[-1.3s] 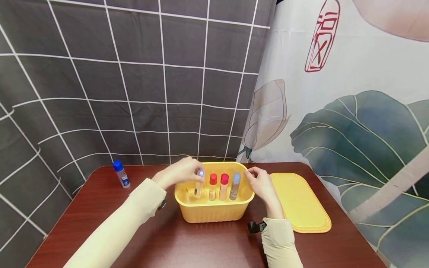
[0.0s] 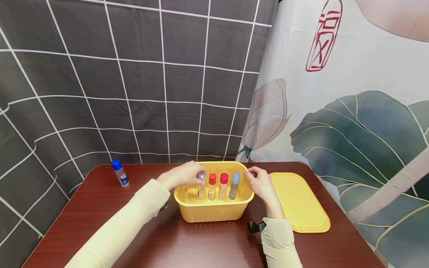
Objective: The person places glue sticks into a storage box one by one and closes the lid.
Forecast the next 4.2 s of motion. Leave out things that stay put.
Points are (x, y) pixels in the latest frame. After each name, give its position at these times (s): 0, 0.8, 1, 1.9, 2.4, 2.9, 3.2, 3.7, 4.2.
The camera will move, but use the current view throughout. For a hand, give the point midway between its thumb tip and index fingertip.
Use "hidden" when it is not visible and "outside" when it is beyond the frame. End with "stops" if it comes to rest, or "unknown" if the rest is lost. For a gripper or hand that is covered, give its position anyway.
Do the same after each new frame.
left hand: (206, 183) (207, 177) (203, 174) (147, 158) (130, 159) (121, 161) stops

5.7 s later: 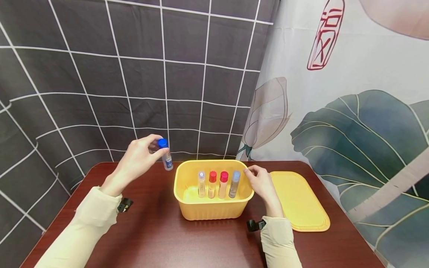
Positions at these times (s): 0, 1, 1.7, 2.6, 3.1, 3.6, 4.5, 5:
glue stick with dark blue cap: (166, 154) (187, 165) (188, 183) stops
left hand: (167, 146) (192, 159) (192, 180) (194, 179) (196, 177) (197, 169) (184, 172) (182, 177)

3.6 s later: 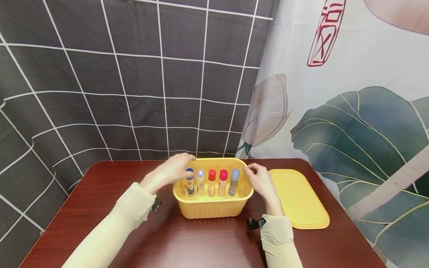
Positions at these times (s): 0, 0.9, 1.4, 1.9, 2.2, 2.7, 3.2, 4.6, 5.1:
yellow plastic box lid: (298, 198) (298, 198) (298, 198) (298, 198) (298, 198) (298, 198) (298, 198) (299, 191) (297, 169)
left hand: (196, 168) (183, 170) (181, 176) stops
right hand: (247, 169) (247, 169) (251, 166) (276, 173) (292, 183) (314, 196) (317, 207) (315, 196) (314, 177)

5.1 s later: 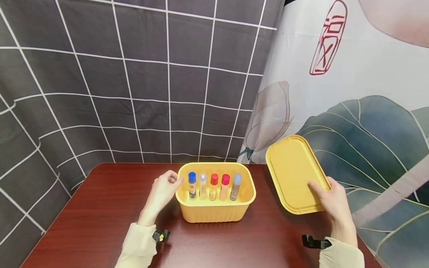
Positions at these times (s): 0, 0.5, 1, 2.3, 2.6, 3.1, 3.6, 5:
yellow plastic box lid: (299, 174) (292, 154) (279, 149) (233, 161) (228, 162) (218, 167) (220, 167) (216, 173)
left hand: (183, 180) (183, 180) (183, 180) (183, 180) (180, 174) (180, 158) (186, 156) (185, 163)
right hand: (316, 182) (309, 171) (295, 165) (253, 176) (247, 177) (239, 180) (240, 183) (256, 168)

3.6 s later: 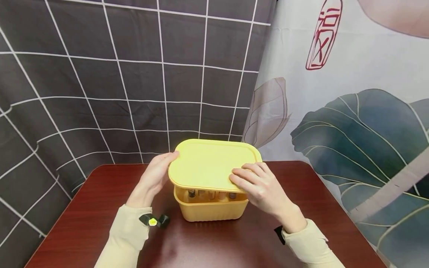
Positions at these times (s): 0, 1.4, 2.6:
yellow plastic box lid: (215, 165) (213, 171) (213, 181)
left hand: (183, 156) (182, 163) (183, 176)
right hand: (235, 181) (253, 166) (250, 175)

